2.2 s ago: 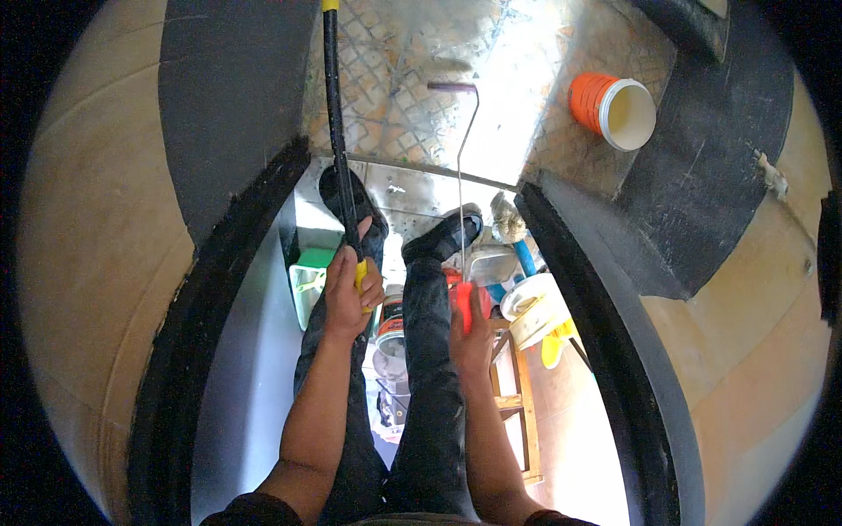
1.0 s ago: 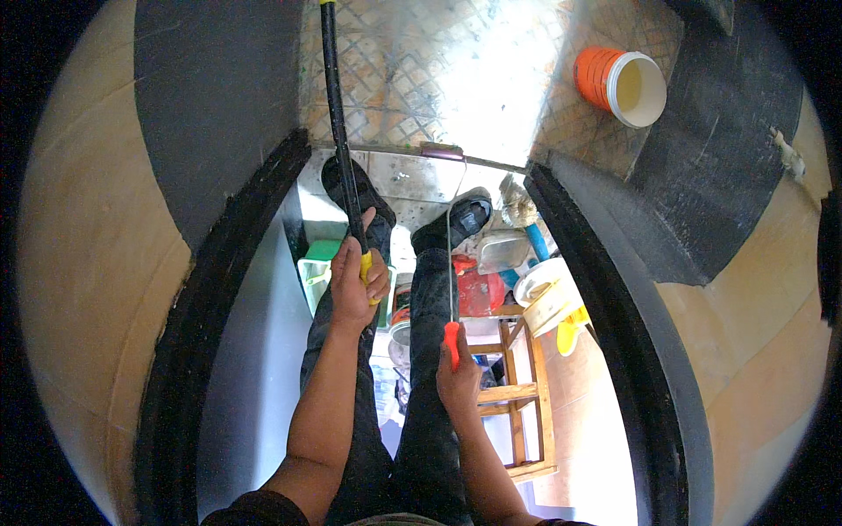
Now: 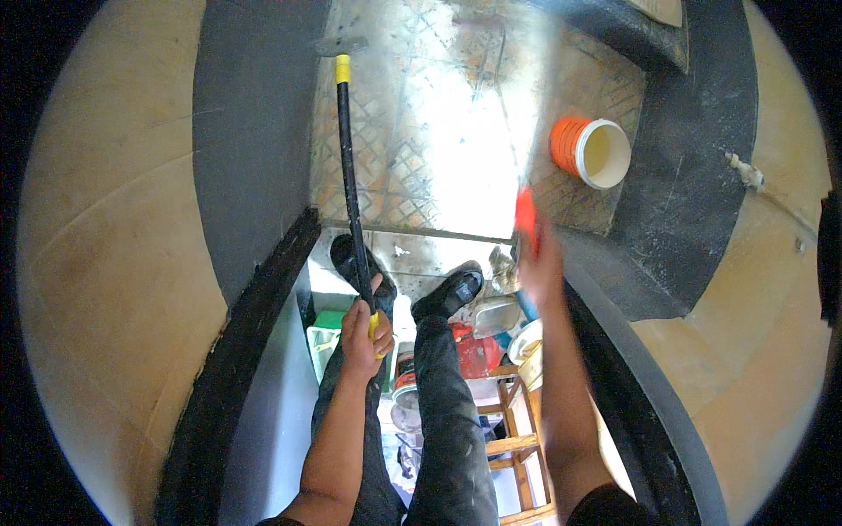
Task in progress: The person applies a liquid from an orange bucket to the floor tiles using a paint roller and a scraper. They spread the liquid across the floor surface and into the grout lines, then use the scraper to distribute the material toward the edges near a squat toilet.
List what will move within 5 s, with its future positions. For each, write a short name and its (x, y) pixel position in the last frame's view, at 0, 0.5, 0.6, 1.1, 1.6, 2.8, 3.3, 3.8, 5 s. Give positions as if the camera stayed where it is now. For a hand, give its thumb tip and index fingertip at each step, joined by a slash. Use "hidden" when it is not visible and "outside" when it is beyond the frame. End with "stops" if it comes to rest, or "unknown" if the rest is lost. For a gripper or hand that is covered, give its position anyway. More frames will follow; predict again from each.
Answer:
paint roller with orange-red handle: (521, 178) (476, 173) (469, 74) (461, 126) (388, 129) (574, 127) (475, 10) (482, 122) (440, 123)
long black and yellow floor scraper: (349, 178) (338, 189) (350, 178) (345, 170) (314, 160) (343, 147) (347, 148) (348, 158) (350, 139)
left hand: (361, 303)/(373, 282) (357, 305)/(372, 287) (362, 298)/(376, 280) (359, 296)/(376, 276) (337, 292)/(350, 271) (348, 282)/(363, 262) (353, 286)/(370, 273) (362, 282)/(377, 263) (350, 271)/(374, 260)
right hand: (525, 225)/(534, 203) (479, 211)/(491, 193) (470, 110)/(482, 98) (466, 186)/(478, 162) (382, 180)/(395, 160) (582, 171)/(587, 158) (456, 47)/(467, 45) (480, 182)/(492, 166) (432, 164)/(451, 150)

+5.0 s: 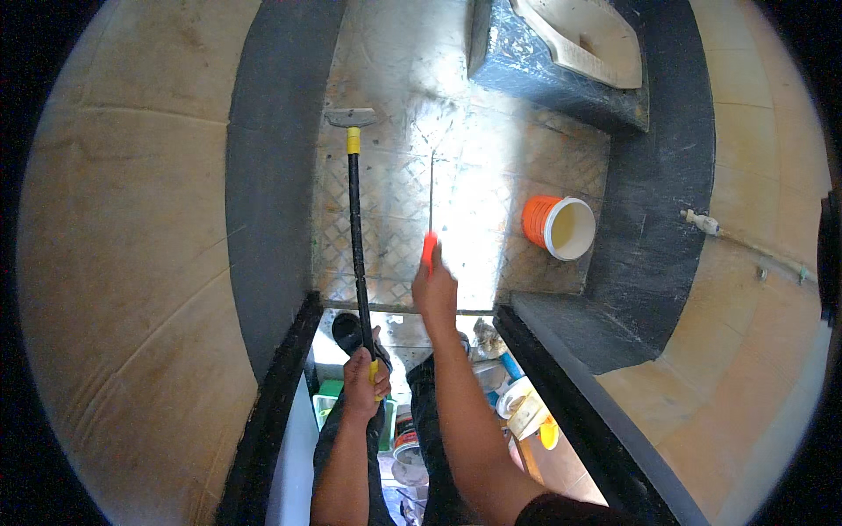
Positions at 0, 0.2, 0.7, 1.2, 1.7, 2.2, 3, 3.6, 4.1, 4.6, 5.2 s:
paint roller with orange-red handle: (432, 221) (465, 63) (433, 305) (460, 73) (444, 277) (421, 118) (383, 260) (473, 172) (482, 58) (432, 169) (471, 239)
long black and yellow floor scraper: (357, 237) (367, 236) (349, 242) (358, 239) (344, 245) (349, 247) (339, 250) (359, 249) (358, 247) (345, 244) (367, 228)
left hand: (362, 349)/(380, 339) (370, 350)/(384, 334) (352, 354)/(366, 337) (363, 350)/(378, 334) (355, 356)/(368, 339) (362, 352)/(377, 335) (341, 361)/(370, 347) (351, 363)/(374, 348) (352, 358)/(376, 343) (348, 355)/(373, 340) (360, 348)/(384, 334)
right hand: (426, 259)/(441, 243) (461, 91)/(464, 97) (431, 355)/(442, 334) (448, 99)/(455, 103) (441, 332)/(456, 309) (432, 145)/(436, 143) (381, 300)/(392, 280) (473, 213)/(486, 198) (475, 78)/(475, 86) (436, 201)/(444, 194) (469, 288)/(483, 273)

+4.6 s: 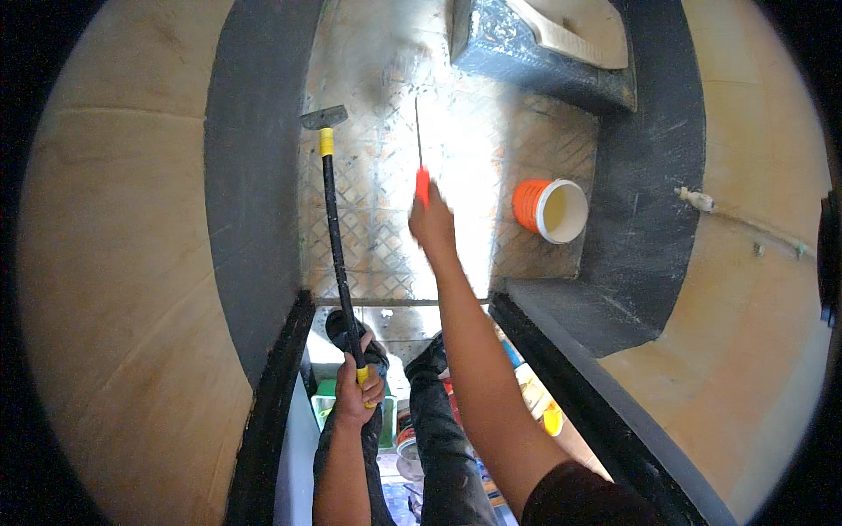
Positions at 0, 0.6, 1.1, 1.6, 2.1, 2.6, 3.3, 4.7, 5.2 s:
paint roller with orange-red handle: (421, 158) (464, 227) (468, 81) (474, 255) (477, 297) (460, 95) (587, 164) (480, 113) (459, 361)
long black and yellow floor scraper: (335, 239) (356, 222) (372, 232) (360, 244) (370, 256) (379, 248) (384, 247) (370, 251) (350, 263)
left hand: (345, 353)/(368, 336) (356, 346)/(379, 329) (368, 349)/(390, 333) (364, 353)/(387, 336) (367, 358)/(387, 343) (372, 359)/(393, 343) (374, 355)/(395, 339) (370, 355)/(391, 340) (360, 358)/(381, 342)
right hand: (426, 190)/(434, 183) (464, 278)/(477, 262) (454, 114)/(462, 116) (474, 316)/(487, 297) (482, 352)/(493, 330) (454, 130)/(461, 126) (563, 171)/(556, 173) (492, 153)/(502, 142) (471, 407)/(481, 385)

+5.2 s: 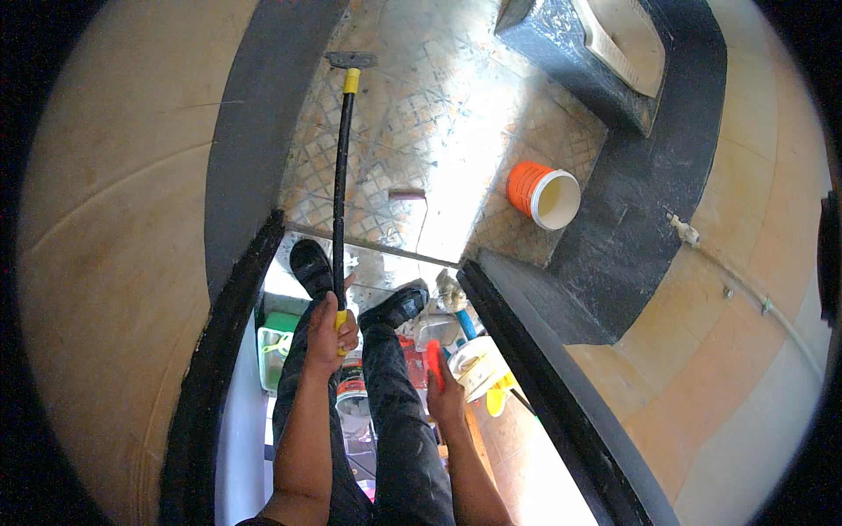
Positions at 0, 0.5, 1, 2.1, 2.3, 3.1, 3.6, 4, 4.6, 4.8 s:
paint roller with orange-red handle: (426, 316) (471, 37) (444, 244) (457, 244) (433, 227) (458, 165) (506, 8) (438, 170) (499, 85) (494, 104)
long black and yellow floor scraper: (339, 188) (339, 182) (359, 228) (328, 192) (324, 186) (338, 191) (342, 186) (332, 174) (346, 170) (343, 181)
left hand: (329, 293)/(352, 281) (329, 290)/(349, 279) (359, 290)/(372, 302) (326, 296)/(346, 280) (322, 294)/(344, 281) (327, 293)/(351, 281) (328, 291)/(349, 278) (322, 281)/(346, 271) stops
right hand: (432, 366)/(444, 345) (473, 32)/(480, 35) (445, 308)/(462, 286) (455, 312)/(473, 286) (430, 287)/(447, 267) (457, 220)/(472, 205) (492, 27)/(484, 35) (432, 219)/(447, 206) (498, 120)/(487, 139) (495, 151)/(494, 157)

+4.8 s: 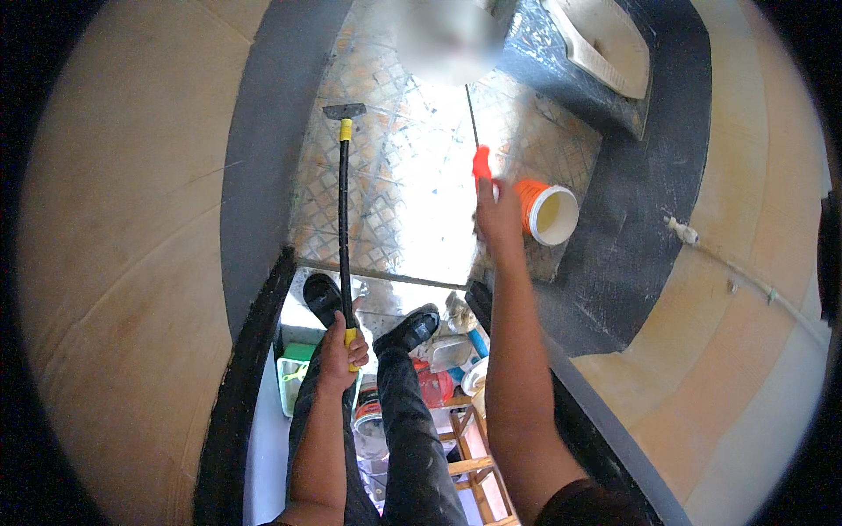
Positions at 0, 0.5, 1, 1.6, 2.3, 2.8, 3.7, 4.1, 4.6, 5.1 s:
paint roller with orange-red handle: (476, 134) (468, 170) (484, 138) (462, 103) (481, 385) (480, 354) (526, 335) stops
long black and yellow floor scraper: (343, 221) (341, 219) (347, 223) (349, 224) (361, 240) (381, 259) (380, 254) (385, 251) (389, 259) (419, 212)
left hand: (334, 315)/(356, 306) (336, 312)/(359, 300) (339, 317)/(362, 308) (340, 317)/(363, 308) (345, 314)/(366, 303) (364, 329)/(383, 318) (362, 329)/(384, 318) (366, 329)/(386, 324) (384, 340)/(390, 333) (366, 309)/(384, 304)
right hand: (480, 180)/(483, 184) (468, 215)/(477, 207) (481, 190)/(488, 187) (462, 149)/(470, 144) (496, 444)/(506, 424) (496, 408)/(509, 391) (564, 372)/(566, 368) (513, 357)/(535, 335) (391, 338)/(408, 319) (414, 274)/(423, 260)

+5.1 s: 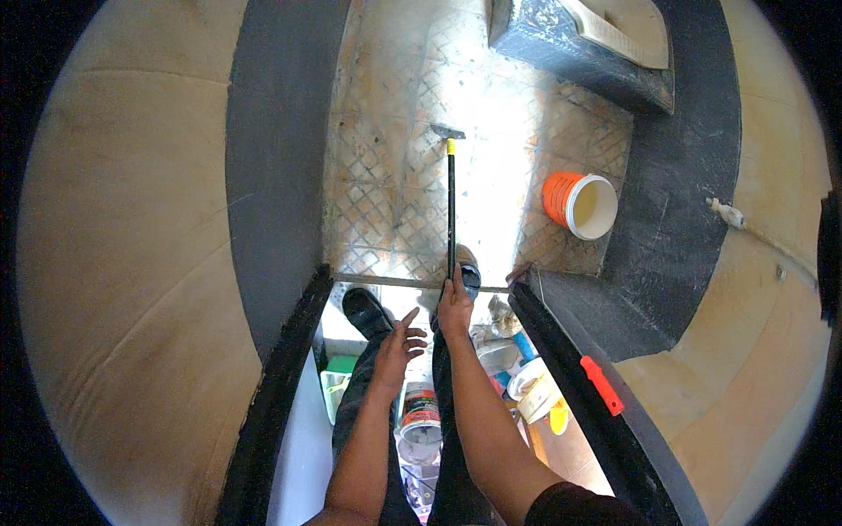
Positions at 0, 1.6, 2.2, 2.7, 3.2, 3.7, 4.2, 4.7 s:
long black and yellow floor scraper: (451, 217) (477, 160) (476, 163) (471, 150) (459, 179) (424, 177) (409, 169) (411, 141)
left hand: (399, 323)/(419, 315) (416, 328)/(439, 325) (416, 324)/(440, 321) (417, 322)/(442, 319) (415, 324)/(442, 321) (412, 322)/(439, 321) stops
right hand: (450, 282)/(459, 266) (475, 204)/(487, 180) (476, 202)/(487, 182) (472, 185)/(486, 162) (460, 224)/(475, 202) (431, 235)/(440, 191) (403, 204)/(427, 175) (416, 171)/(424, 159)

